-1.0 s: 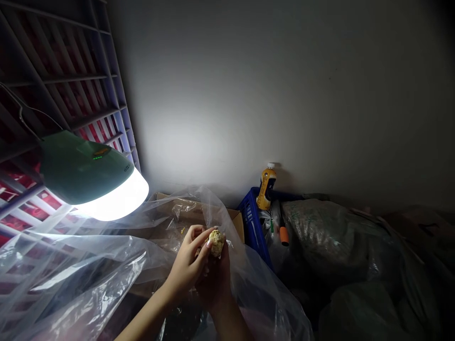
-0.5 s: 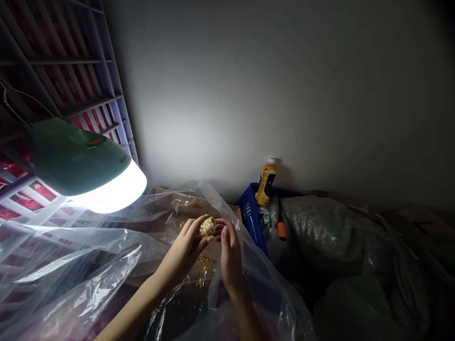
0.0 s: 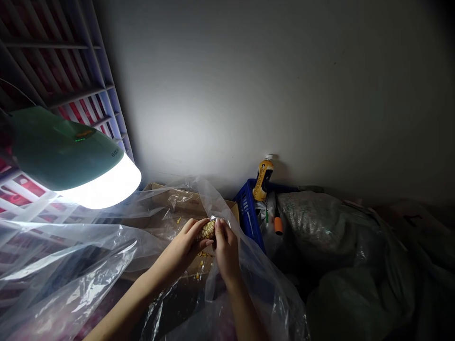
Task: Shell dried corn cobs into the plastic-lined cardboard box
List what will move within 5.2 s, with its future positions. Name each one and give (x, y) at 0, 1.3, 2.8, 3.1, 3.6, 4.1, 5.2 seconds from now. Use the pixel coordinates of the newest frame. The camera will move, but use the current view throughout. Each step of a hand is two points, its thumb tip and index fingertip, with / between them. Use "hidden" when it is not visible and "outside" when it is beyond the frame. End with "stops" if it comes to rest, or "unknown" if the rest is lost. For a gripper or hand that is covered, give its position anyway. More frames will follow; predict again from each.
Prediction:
left hand: (211, 238)/(212, 221) (208, 236)/(208, 224) (209, 239)/(210, 222) (208, 237)/(209, 221) (206, 239)/(205, 222) (204, 240)/(204, 226) (202, 240)/(205, 226)
right hand: (218, 221)/(212, 233) (221, 220)/(209, 234) (220, 222)/(208, 229) (217, 222)/(206, 220) (223, 221)/(207, 221) (212, 225)/(206, 230) (210, 224)/(204, 226)

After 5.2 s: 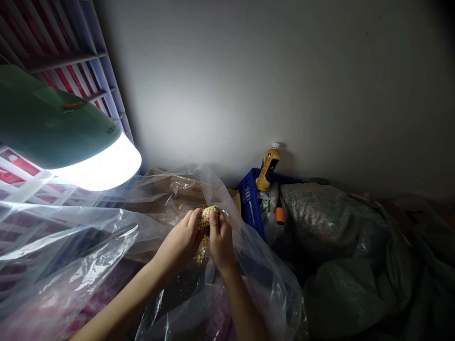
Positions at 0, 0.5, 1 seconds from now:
dried yellow corn cob: (206, 218) (203, 229) hidden
left hand: (205, 226)/(208, 213) (195, 236)/(204, 232) (197, 262)/(198, 258)
right hand: (213, 212)/(207, 213) (202, 236)/(203, 231) (189, 257)/(195, 264)

